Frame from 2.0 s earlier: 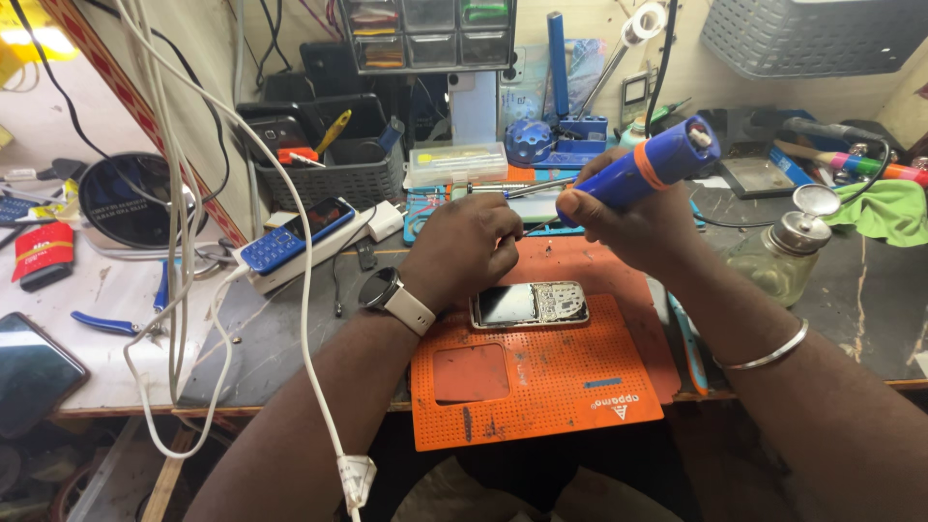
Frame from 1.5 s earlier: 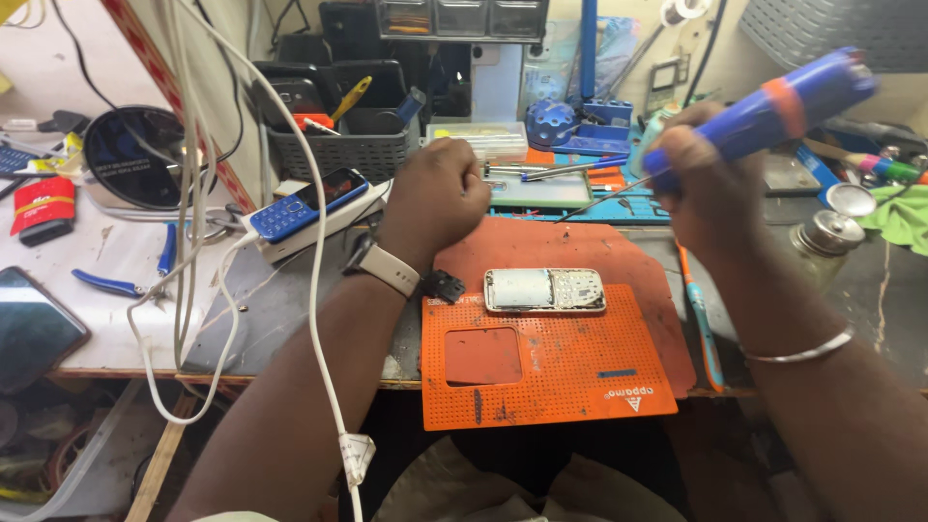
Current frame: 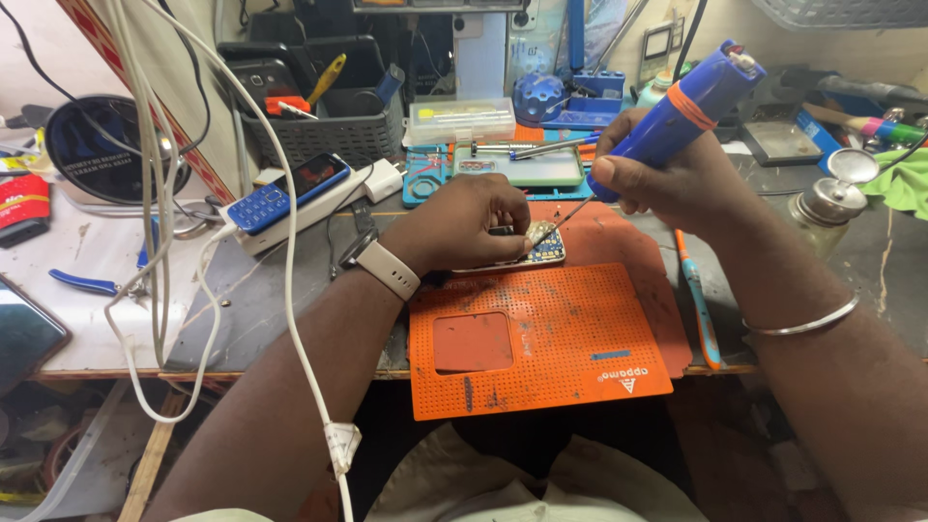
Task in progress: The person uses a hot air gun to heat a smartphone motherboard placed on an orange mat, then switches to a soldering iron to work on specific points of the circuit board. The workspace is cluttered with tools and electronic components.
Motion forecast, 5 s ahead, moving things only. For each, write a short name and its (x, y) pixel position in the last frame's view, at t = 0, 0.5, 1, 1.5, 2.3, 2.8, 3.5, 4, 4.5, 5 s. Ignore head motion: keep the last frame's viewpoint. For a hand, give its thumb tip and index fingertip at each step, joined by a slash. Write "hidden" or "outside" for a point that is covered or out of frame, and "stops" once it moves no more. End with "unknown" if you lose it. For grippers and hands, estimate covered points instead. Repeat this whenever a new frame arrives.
blue handheld tool with orange band and metal tip: (673, 123) (678, 122) (677, 129) (676, 127) (673, 128) (675, 127) (677, 127) (671, 128) (669, 137) (664, 140)
right hand: (601, 169)/(605, 166) (607, 174)/(603, 173) (604, 177)/(600, 174) (603, 180)/(598, 179) (600, 176)/(596, 177) (601, 176)/(598, 175) (601, 178)/(599, 178) (597, 180)/(594, 179) stops

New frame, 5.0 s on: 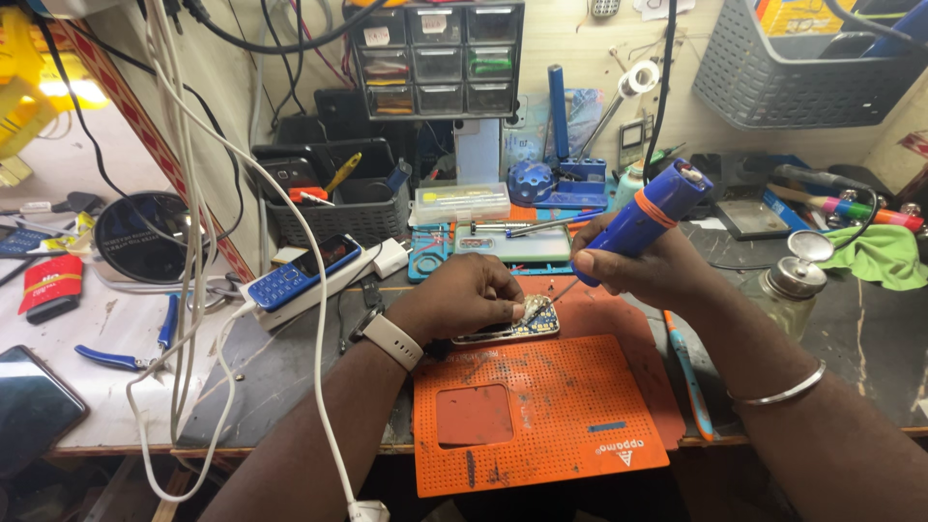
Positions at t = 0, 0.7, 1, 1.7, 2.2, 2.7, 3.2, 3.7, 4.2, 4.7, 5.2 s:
right hand: (581, 260)/(581, 259) (584, 260)/(583, 259) (584, 258)/(585, 254) (586, 253)/(590, 247) (585, 250)/(589, 245) (585, 247)/(592, 244) (583, 249)/(589, 244) (583, 254)/(589, 247) (584, 252)/(590, 247) (583, 252)/(589, 248) (579, 258)/(585, 254)

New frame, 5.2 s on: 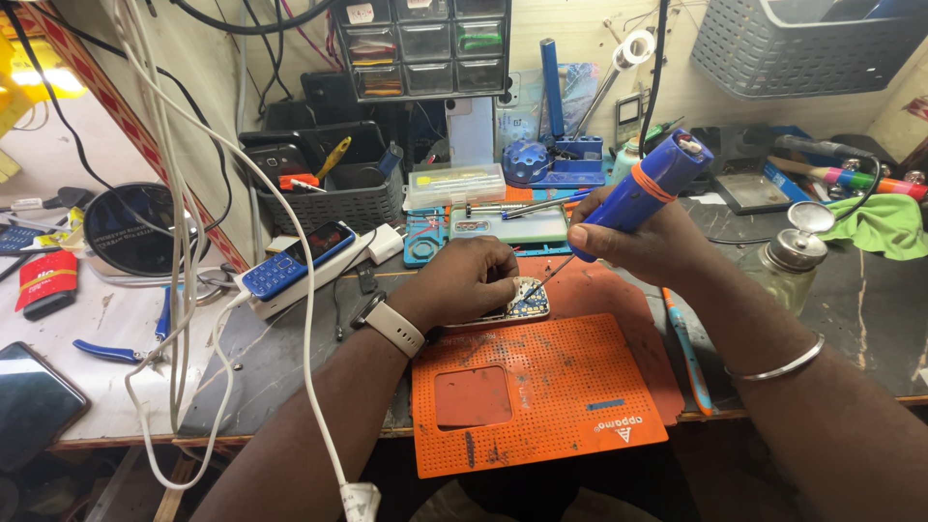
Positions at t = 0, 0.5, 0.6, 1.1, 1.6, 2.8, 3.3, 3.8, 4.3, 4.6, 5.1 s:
blue handheld tool with orange band and metal tip: (639, 196) (638, 197) (641, 194) (641, 195) (640, 195) (637, 183) stops
right hand: (573, 235)/(579, 232) (574, 235)/(578, 230) (575, 236)/(579, 233) (574, 235)/(580, 234) (577, 236)/(581, 238) (576, 224)/(579, 224) (584, 223)/(588, 218) stops

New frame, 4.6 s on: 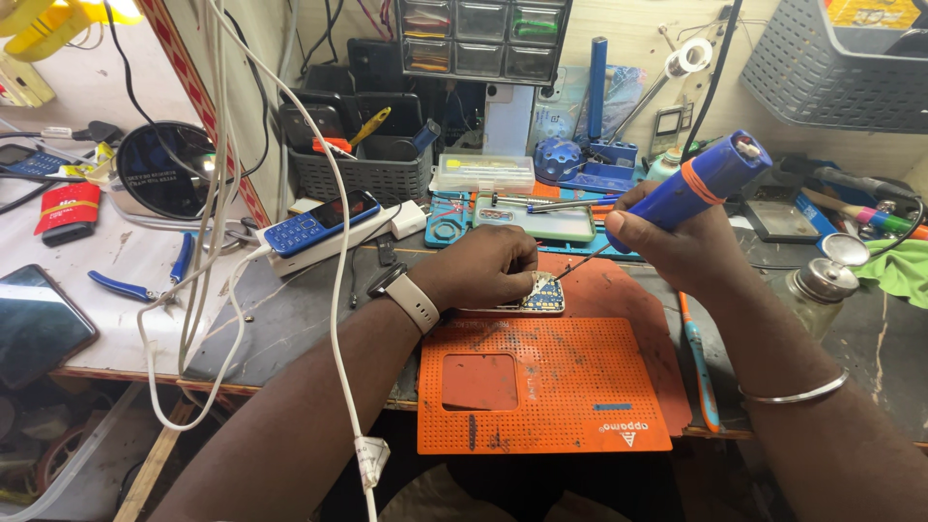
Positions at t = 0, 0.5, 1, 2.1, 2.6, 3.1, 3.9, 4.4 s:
blue handheld tool with orange band and metal tip: (686, 193) (684, 193) (687, 194) (687, 202) (682, 203) (683, 207) stops
left hand: (531, 281)/(518, 276) (528, 281)/(518, 278) (528, 283)/(519, 279) (537, 278)/(525, 272) (531, 278)/(516, 273) (528, 276)/(516, 274) (541, 267)/(531, 266) (550, 287)/(526, 281)
right hand: (612, 221)/(620, 215) (614, 222)/(621, 221) (612, 224)/(618, 221) (611, 229)/(619, 221) (608, 232)/(615, 222) (605, 236)/(613, 226) (604, 242)/(610, 231) (603, 244)/(609, 235)

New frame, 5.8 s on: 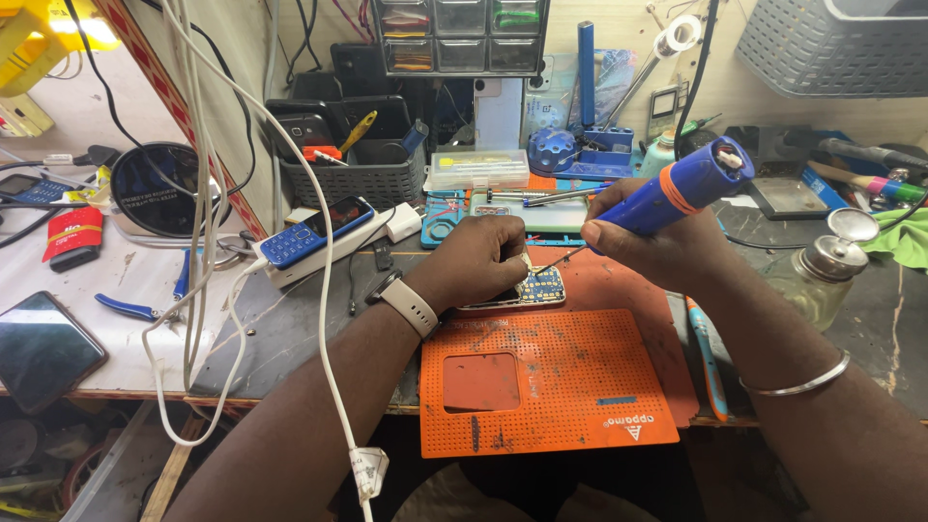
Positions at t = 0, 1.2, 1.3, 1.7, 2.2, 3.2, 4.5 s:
blue handheld tool with orange band and metal tip: (666, 196) (665, 202) (666, 202) (665, 203) (670, 202) (676, 199) (684, 186)
right hand: (589, 237)/(596, 226) (589, 245)/(591, 239) (587, 246)/(591, 240) (586, 247)/(590, 240) (591, 247)/(594, 242) (598, 242)/(602, 238) (608, 229)/(615, 225)

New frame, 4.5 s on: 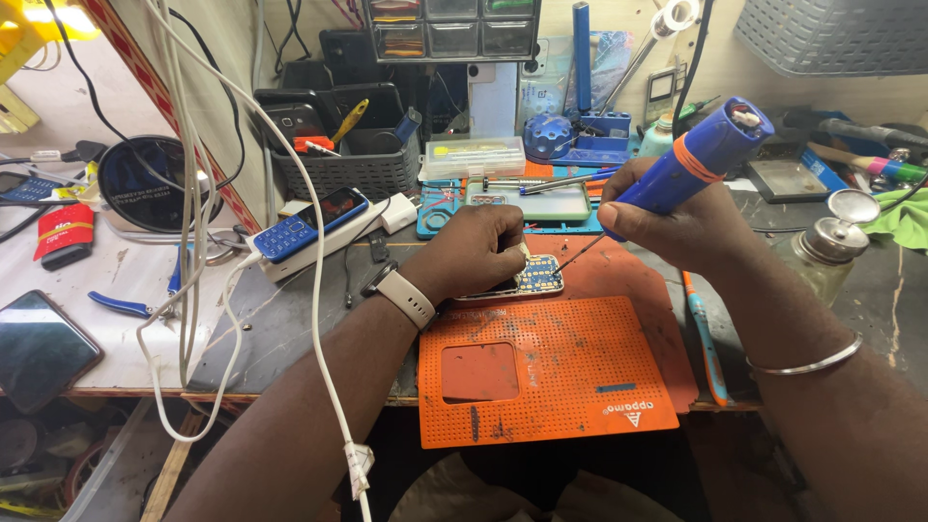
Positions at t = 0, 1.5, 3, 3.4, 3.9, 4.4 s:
blue handheld tool with orange band and metal tip: (682, 170) (681, 170) (668, 182) stops
right hand: (604, 216)/(612, 212) (599, 215)/(606, 203) (589, 224)/(597, 214) (588, 229)/(594, 221) stops

